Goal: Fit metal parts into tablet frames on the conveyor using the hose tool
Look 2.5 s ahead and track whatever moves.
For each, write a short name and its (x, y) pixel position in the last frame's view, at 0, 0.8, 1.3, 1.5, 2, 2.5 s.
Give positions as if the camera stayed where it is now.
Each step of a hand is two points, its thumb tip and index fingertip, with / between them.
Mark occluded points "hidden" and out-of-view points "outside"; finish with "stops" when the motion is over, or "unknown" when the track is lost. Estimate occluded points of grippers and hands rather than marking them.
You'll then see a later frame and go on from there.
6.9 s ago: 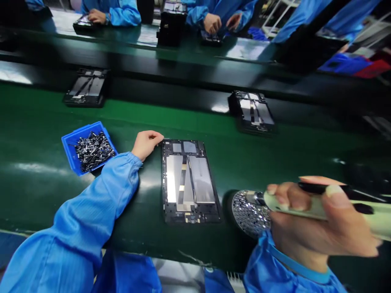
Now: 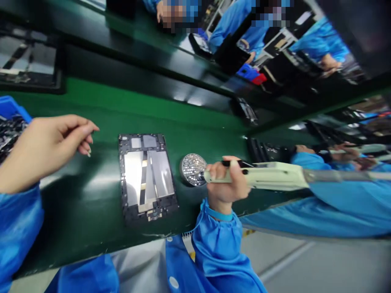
cream electric screwdriver with hose: (263, 175) (242, 166) (231, 164) (225, 163) (148, 89) (135, 95)
small metal bracket: (96, 130) (127, 134) (125, 136) (126, 136) (129, 138) (127, 140)
left hand: (100, 131)/(100, 136) (126, 135)/(123, 134) (121, 134)/(120, 137) (122, 135)/(122, 139) (124, 136)/(124, 140) (122, 138)/(125, 140)
right hand: (232, 164)/(223, 164) (214, 156)/(210, 158) unknown

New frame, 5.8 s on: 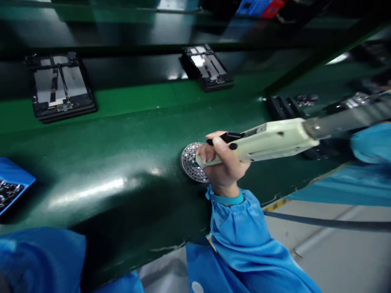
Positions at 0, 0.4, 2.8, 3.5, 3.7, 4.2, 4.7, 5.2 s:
cream electric screwdriver with hose: (260, 142) (248, 141) (261, 156) (227, 253) (207, 247) (177, 238) (208, 249) (285, 159)
open black tablet frame: (206, 67) (206, 67) (167, 68) (137, 174) stops
right hand: (215, 136)/(211, 139) (206, 138)/(203, 139) (237, 163)/(209, 154) (166, 237)/(160, 220) (156, 231)/(150, 215) (145, 225)/(144, 216) (166, 231)/(158, 213) (236, 149)/(226, 147)

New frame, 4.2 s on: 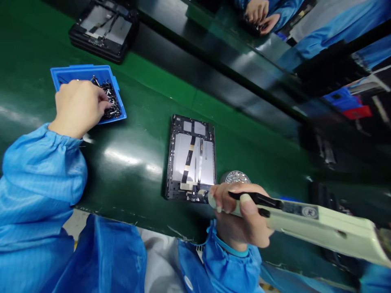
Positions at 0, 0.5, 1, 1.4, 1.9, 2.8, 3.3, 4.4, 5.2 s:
cream electric screwdriver with hose: (296, 220) (335, 240) (377, 230) (342, 210) (338, 207) (350, 200) (256, 75) (221, 76) (304, 229)
small metal bracket: hidden hidden (201, 143) (192, 135) (186, 117) (179, 117) (179, 119) (176, 118) hidden
right hand: (243, 197)/(232, 192) (271, 211)/(253, 197) (328, 196)/(306, 189) (297, 181)/(284, 179) (293, 181)/(281, 182) (321, 178)/(300, 171) (213, 70)/(210, 80) (189, 70)/(189, 87) (256, 211)/(242, 194)

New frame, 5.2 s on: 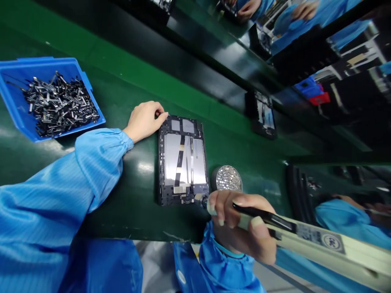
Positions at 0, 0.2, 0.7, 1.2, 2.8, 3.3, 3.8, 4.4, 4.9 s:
cream electric screwdriver with hose: (302, 240) (293, 235) (287, 236) (290, 238) hidden hidden (330, 279) (363, 230) (322, 200)
open black tablet frame: (183, 160) (183, 160) (183, 160) (183, 160) (183, 160) (183, 160) (183, 160) (174, 88) (162, 43)
left hand: (164, 115)/(162, 117) (165, 115)/(163, 117) (165, 114)/(163, 117) (164, 113)/(161, 117) (167, 114)/(166, 116) (167, 114)/(166, 116) (163, 112)/(161, 115) (172, 122)/(182, 109) (163, 89)/(163, 74)
right hand: (252, 220)/(237, 203) (247, 219)/(234, 201) (247, 222)/(231, 204) (237, 226)/(221, 206) unknown

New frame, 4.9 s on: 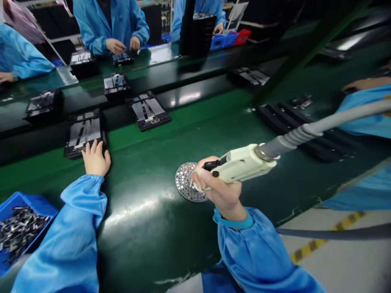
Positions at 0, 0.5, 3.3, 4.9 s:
cream electric screwdriver with hose: (235, 166) (216, 166) hidden (140, 265)
open black tablet frame: (85, 133) (78, 134) (32, 158) (32, 158)
open black tablet frame: (148, 111) (148, 111) (122, 166) (105, 228)
left hand: (108, 152)/(103, 142) (110, 151)/(108, 148) (109, 164)/(98, 151) (38, 217)/(41, 217)
right hand: (195, 169)/(195, 169) (183, 173)/(182, 172) unknown

